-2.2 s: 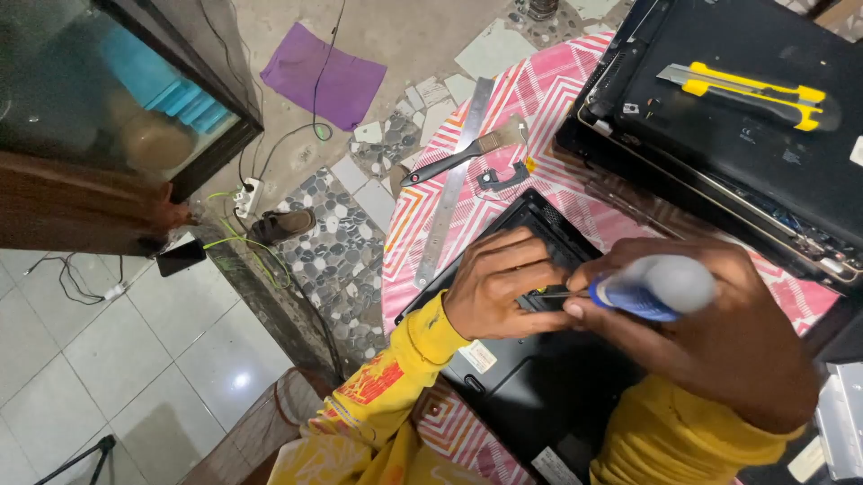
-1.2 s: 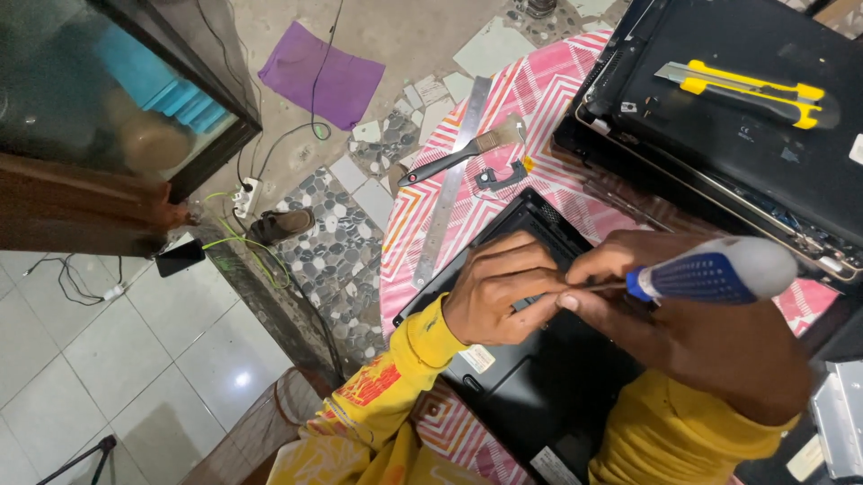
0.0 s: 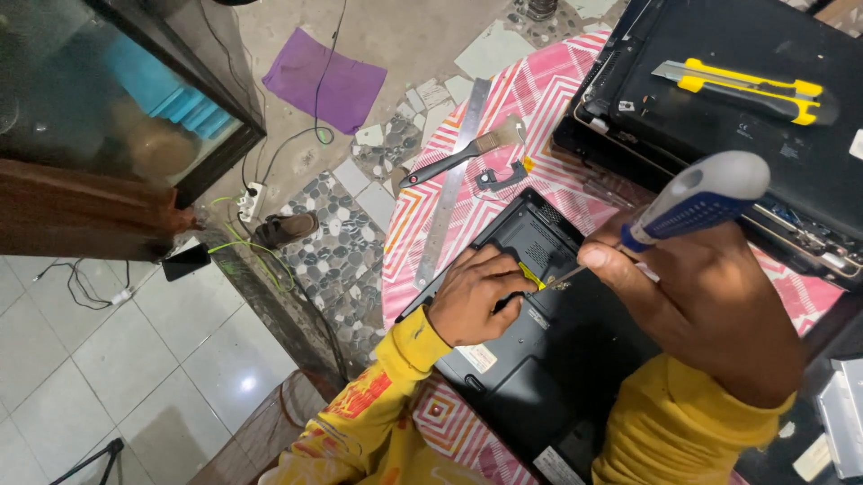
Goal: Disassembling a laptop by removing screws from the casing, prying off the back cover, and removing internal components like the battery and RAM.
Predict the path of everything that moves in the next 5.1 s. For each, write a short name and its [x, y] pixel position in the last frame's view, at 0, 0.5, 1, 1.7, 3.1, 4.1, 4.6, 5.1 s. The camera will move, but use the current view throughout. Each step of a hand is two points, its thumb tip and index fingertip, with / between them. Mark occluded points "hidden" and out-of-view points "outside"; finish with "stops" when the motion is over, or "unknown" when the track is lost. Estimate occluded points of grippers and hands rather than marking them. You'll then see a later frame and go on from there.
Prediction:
blue and white screwdriver: [661, 222] [652, 226] [653, 232] [688, 250] [694, 247] [727, 259] [762, 263] [737, 259]
left hand: [521, 296]/[535, 287] [527, 295]/[532, 289] [527, 291]/[530, 289] [510, 295]/[532, 280] [496, 284]/[523, 284] [528, 292]/[522, 285] [498, 253]/[506, 250] [546, 281]/[559, 260]
right hand: [612, 258]/[588, 248] [592, 265]/[596, 256] [588, 270]/[592, 252] [610, 275]/[606, 262] [614, 288]/[618, 269] [638, 273]/[632, 278] [669, 261]/[676, 295] [633, 268]/[633, 269]

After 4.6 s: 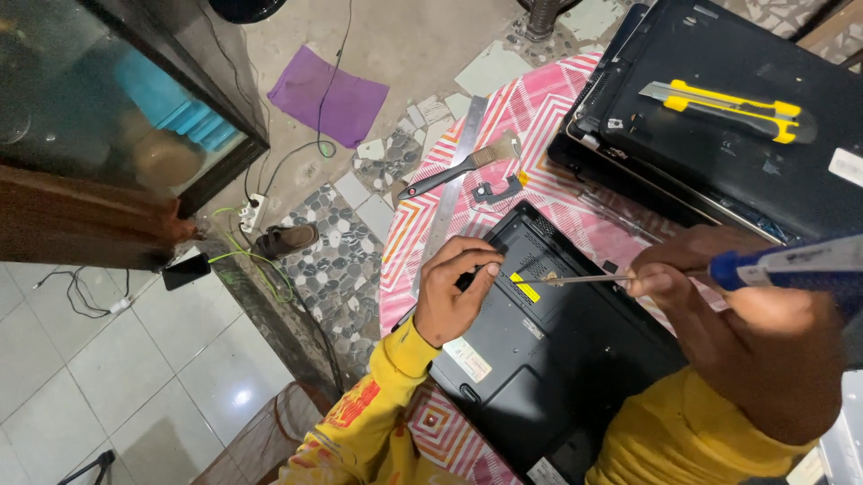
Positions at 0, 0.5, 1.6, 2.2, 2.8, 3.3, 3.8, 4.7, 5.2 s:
blue and white screwdriver: [742, 271] [717, 267] [610, 128] [626, 130] [631, 125] [615, 143] [606, 137] [587, 108] [610, 120]
left hand: [494, 263]/[503, 260] [540, 289]/[553, 269] [509, 221]/[524, 209] [494, 234]/[526, 214] [502, 229]/[524, 209] [505, 226]/[526, 213] [513, 225]/[527, 215] [526, 222]/[522, 214] [529, 226]/[526, 221]
right hand: [654, 269]/[664, 302] [620, 276]/[621, 277] [588, 149]/[715, 52] [583, 157]/[715, 69] [587, 147]/[731, 60] [580, 166]/[699, 82] [585, 140]/[676, 96] [543, 158]/[561, 176] [544, 170]/[544, 169]

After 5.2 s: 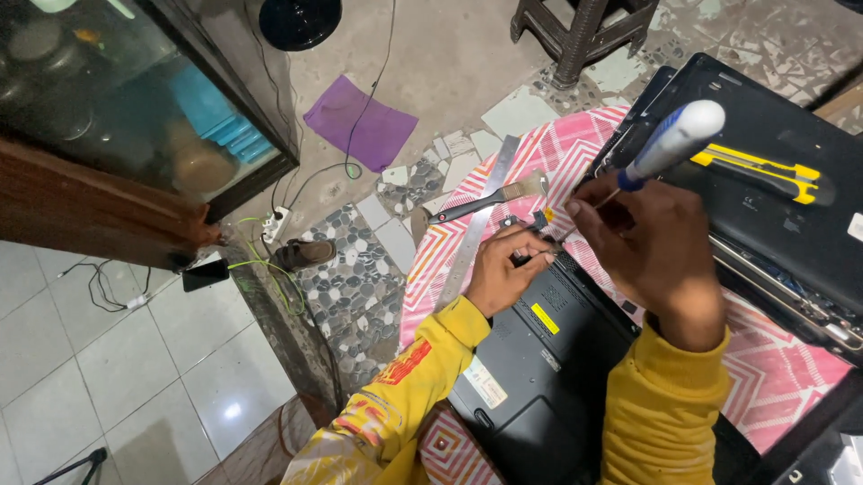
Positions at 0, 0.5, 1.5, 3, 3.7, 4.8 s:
blue and white screwdriver: [643, 166] [618, 157] [648, 167] [699, 162] [717, 181] [854, 406]
left hand: [553, 257]/[551, 252] [554, 256]/[544, 233] [530, 253]/[548, 245] [544, 246]/[550, 241] [481, 269]/[484, 274] [491, 325]/[486, 325]
right hand: [579, 205]/[578, 204] [572, 208]/[577, 212] [595, 200]/[598, 202] [630, 195]/[633, 229] [651, 188]/[642, 224] outside

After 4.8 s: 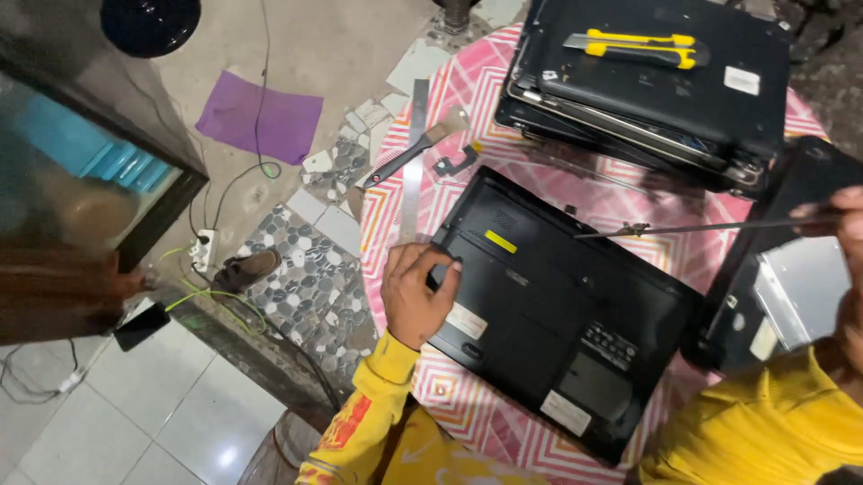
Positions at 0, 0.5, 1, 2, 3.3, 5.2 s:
blue and white screwdriver: [769, 224] [796, 360] [818, 473] outside outside outside
left hand: [455, 262]/[450, 264] [562, 228]/[564, 215] [561, 258]/[560, 247] [711, 355]/[724, 364] [716, 355]/[712, 359] [714, 358]/[699, 356]

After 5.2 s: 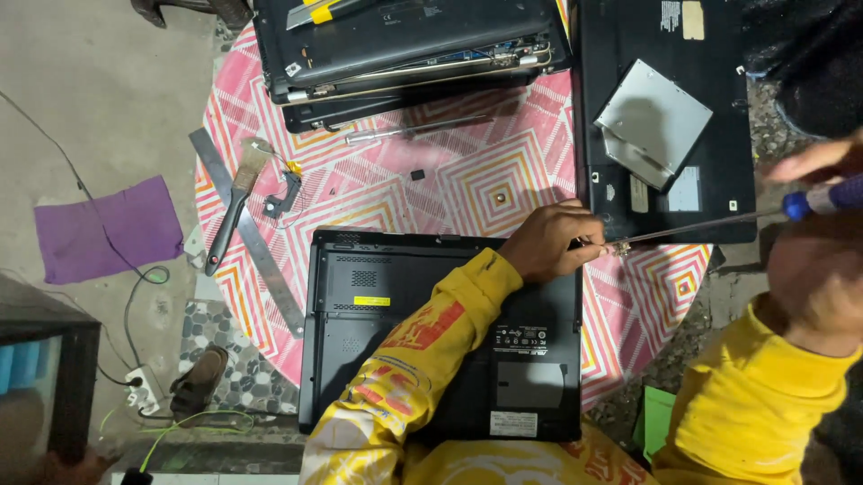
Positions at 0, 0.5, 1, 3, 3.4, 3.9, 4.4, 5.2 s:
blue and white screwdriver: [775, 210] [778, 202] [779, 188] [795, 207] [769, 185] [773, 193] [803, 218] [810, 223]
left hand: [601, 247]/[589, 252] [604, 248]/[604, 247] [605, 245]/[592, 248] [604, 249]/[603, 245] [605, 249]/[583, 247] [605, 251]/[595, 244] stops
right hand: outside/[840, 181] outside outside outside [742, 204]/[772, 170] [691, 214]/[677, 203] [708, 232]/[691, 240] [800, 222]/[771, 227]

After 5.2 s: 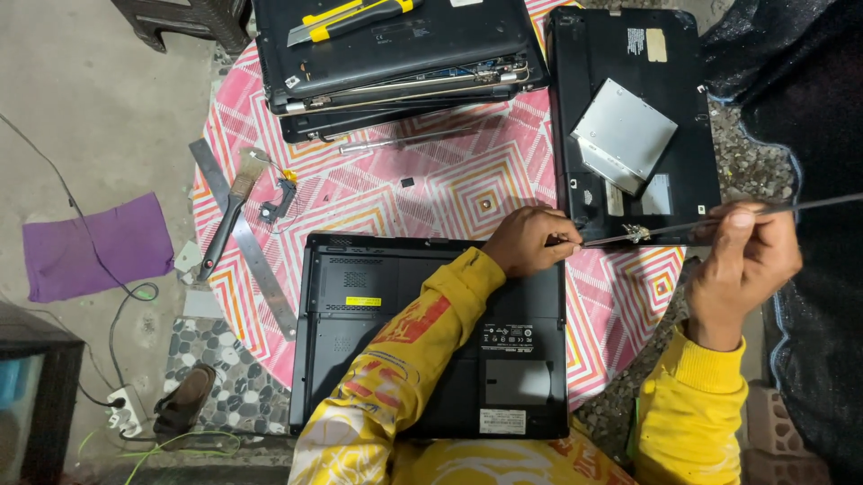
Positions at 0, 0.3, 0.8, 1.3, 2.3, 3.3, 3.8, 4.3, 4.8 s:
blue and white screwdriver: [755, 213] [763, 217] [746, 244] [629, 250] [608, 254] [558, 156] [558, 162] [547, 161] [568, 149]
left hand: [577, 247]/[577, 245] [590, 227]/[588, 227] [533, 215]/[529, 209] [418, 322]/[400, 279] [419, 316]/[414, 294] [476, 221]/[487, 209] [477, 222]/[485, 214] [478, 219]/[487, 209] [482, 216]/[479, 215]
right hand: [745, 211]/[724, 220] [740, 217]/[723, 226] [743, 238]/[717, 252] [601, 265]/[584, 283] [577, 259]/[571, 273] [591, 148]/[630, 85] [591, 132]/[642, 82] [634, 115]/[611, 110] [486, 197]/[501, 168]

